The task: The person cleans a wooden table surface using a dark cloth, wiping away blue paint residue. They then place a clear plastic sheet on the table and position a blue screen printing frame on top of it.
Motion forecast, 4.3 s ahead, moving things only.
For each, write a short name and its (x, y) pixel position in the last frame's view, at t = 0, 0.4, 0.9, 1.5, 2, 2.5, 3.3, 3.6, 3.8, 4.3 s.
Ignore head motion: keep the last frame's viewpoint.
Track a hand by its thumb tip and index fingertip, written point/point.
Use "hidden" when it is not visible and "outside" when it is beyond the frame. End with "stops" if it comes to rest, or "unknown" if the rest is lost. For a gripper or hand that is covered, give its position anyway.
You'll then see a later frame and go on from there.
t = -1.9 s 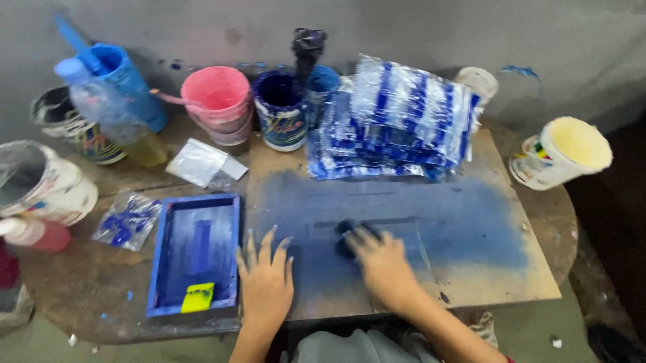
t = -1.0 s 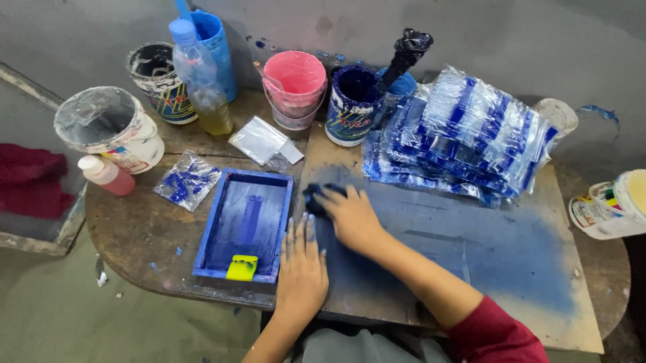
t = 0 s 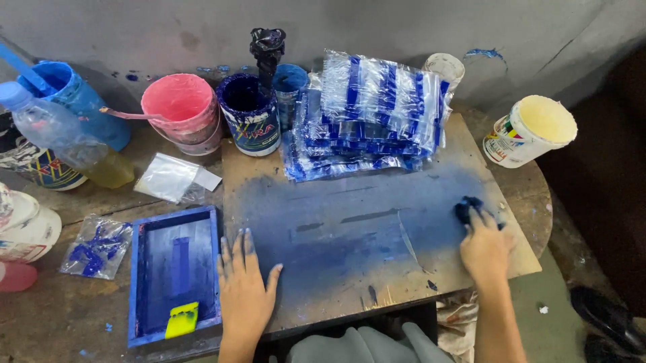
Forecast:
dark cloth: (468, 211) (341, 233) (308, 211) (471, 175) (428, 218) (459, 179) (451, 176) (454, 182) (446, 216) (471, 184)
left hand: (279, 264)/(247, 233) (271, 261)/(253, 231) (270, 264)/(252, 234) (268, 265)/(259, 234) (312, 259)/(320, 232) (314, 261)/(317, 237) stops
right hand: (470, 225)/(472, 206) (360, 253)/(336, 227) (324, 226)/(300, 206) (480, 188)/(473, 172) (439, 236)/(424, 213) (474, 190)/(461, 177) (465, 190)/(451, 171) (465, 194)/(451, 180) (460, 230)/(443, 210) (481, 196)/(472, 178)

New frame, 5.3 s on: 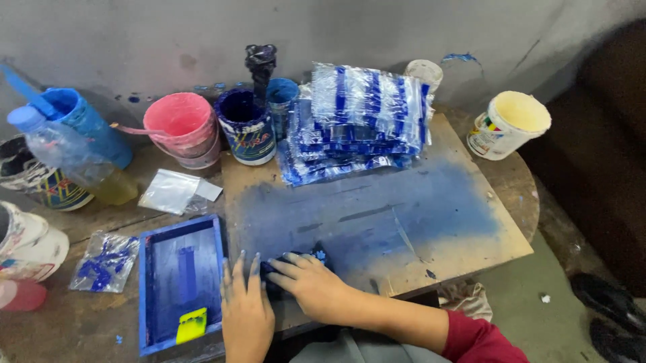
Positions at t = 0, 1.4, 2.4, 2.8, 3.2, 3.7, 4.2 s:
dark cloth: (295, 268) (389, 236) (280, 224) (359, 243) (428, 226) (439, 212) (437, 211)
left hand: (261, 286)/(258, 260) (346, 281)/(333, 248) (292, 287)/(276, 266) (347, 285)/(348, 258) (401, 245)/(410, 237) (427, 227)/(426, 221) (427, 223)/(427, 224)
right hand: (293, 289)/(269, 275) (385, 245)/(370, 229) (279, 237)/(259, 230) (362, 258)/(342, 244) (451, 209)/(452, 186) (431, 184)/(435, 178) (443, 173)/(446, 167)

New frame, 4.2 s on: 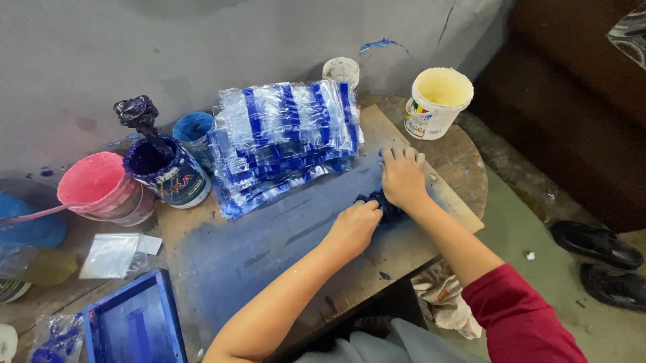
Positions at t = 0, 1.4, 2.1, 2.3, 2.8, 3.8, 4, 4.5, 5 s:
dark cloth: (381, 207) (395, 201) (392, 207) (393, 207) (386, 196) (374, 122) (374, 120) (379, 124) (392, 125)
left hand: (373, 221)/(374, 222) (373, 221)/(386, 212) (383, 215)/(383, 212) (381, 218)/(382, 214) (369, 216)/(377, 214) (377, 138)/(376, 136) (375, 136)/(375, 130) (365, 181)/(369, 182) (189, 237)/(189, 236)
right hand: (382, 165)/(385, 158) (418, 163)/(412, 151) (408, 178)/(402, 173) (414, 192)/(410, 183) (392, 204)/(379, 199) (387, 128)/(376, 124) (387, 127)/(375, 122) (380, 133)/(373, 120) (270, 198)/(262, 195)

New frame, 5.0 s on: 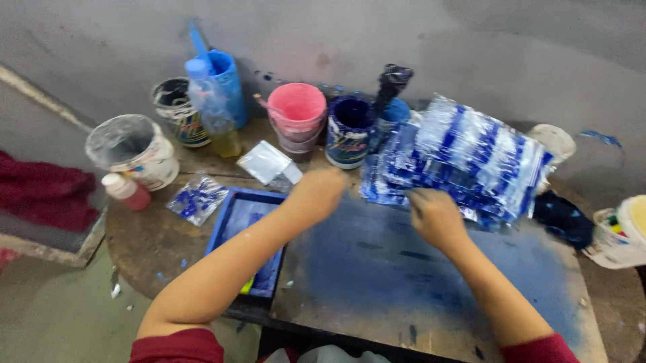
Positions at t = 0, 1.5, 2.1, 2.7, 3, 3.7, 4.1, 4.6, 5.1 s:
clear plastic sheet: hidden (257, 160) (277, 162) (384, 236) (412, 257) (399, 260) (398, 257) (397, 257) (387, 254)
left hand: (336, 188)/(337, 188) (272, 178)/(272, 167) (274, 162)/(275, 163) (359, 219)/(354, 190) (366, 225)/(370, 212) (330, 227)/(331, 206) (324, 229)/(330, 211) (330, 258)/(329, 235) (319, 257)/(319, 225)
right hand: (411, 204)/(405, 197) (288, 169)/(280, 159) (302, 173)/(298, 174) (425, 208)/(419, 218) (447, 237)/(444, 238) (465, 252)/(462, 249) (461, 252)/(460, 239) (456, 256)/(457, 243) (446, 270)/(440, 249)

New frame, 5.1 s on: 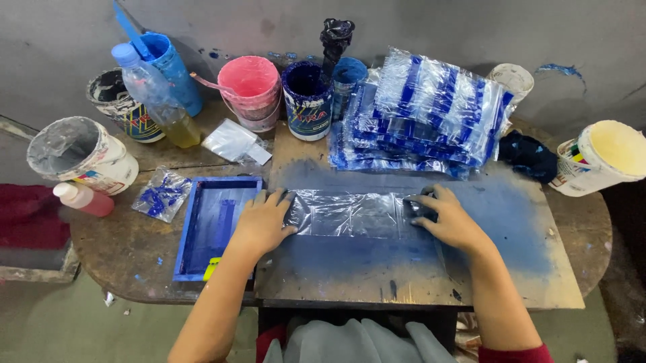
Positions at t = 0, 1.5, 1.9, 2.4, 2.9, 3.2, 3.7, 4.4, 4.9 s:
blue screen printing frame: (219, 228) (219, 228) (219, 228) (219, 228) (222, 235) (223, 221) (251, 216) (395, 220) (420, 219)
yellow squeegee: (212, 269) (212, 269) (212, 269) (212, 269) (212, 269) (220, 272) (248, 264) (401, 265) (424, 264)
left hand: (293, 229)/(288, 198) (290, 231)/(286, 202) (250, 248)/(241, 217) (193, 302)/(170, 254) (193, 288)/(183, 274) (185, 286)/(172, 252) (212, 278)/(197, 254) (357, 280)/(353, 254) (376, 269)/(385, 246)
right hand: (416, 220)/(409, 201) (422, 222)/(415, 199) (416, 210)/(407, 195) (288, 195)/(282, 183) (269, 186)/(264, 172) (279, 175)/(274, 170) (303, 163)/(299, 159) (433, 172)/(425, 163) (458, 175)/(455, 164)

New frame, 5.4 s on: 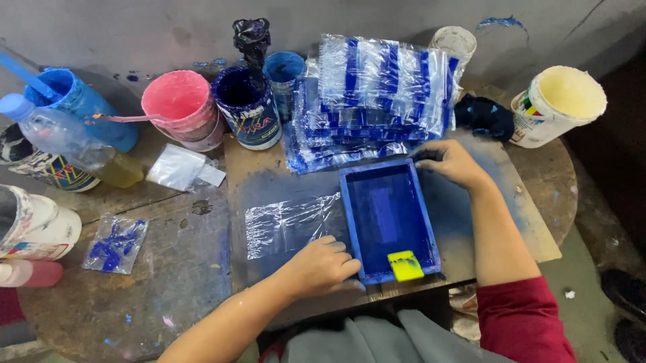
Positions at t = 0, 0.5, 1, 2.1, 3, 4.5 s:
blue screen printing frame: (389, 222) (394, 211) (396, 212) (387, 214) (382, 208) (381, 209)
yellow squeegee: (405, 265) (411, 253) (413, 253) (402, 257) (400, 247) (399, 247)
left hand: (366, 289)/(342, 273) (372, 274)/(346, 272) (375, 274)/(348, 275) (363, 279)/(342, 280) (362, 269)/(340, 271) (345, 238)/(339, 217)
right hand: (415, 165)/(407, 157) (418, 157)/(410, 152) (420, 157)/(412, 151) (412, 158)/(405, 153) (406, 154)/(398, 149) (403, 160)/(398, 152)

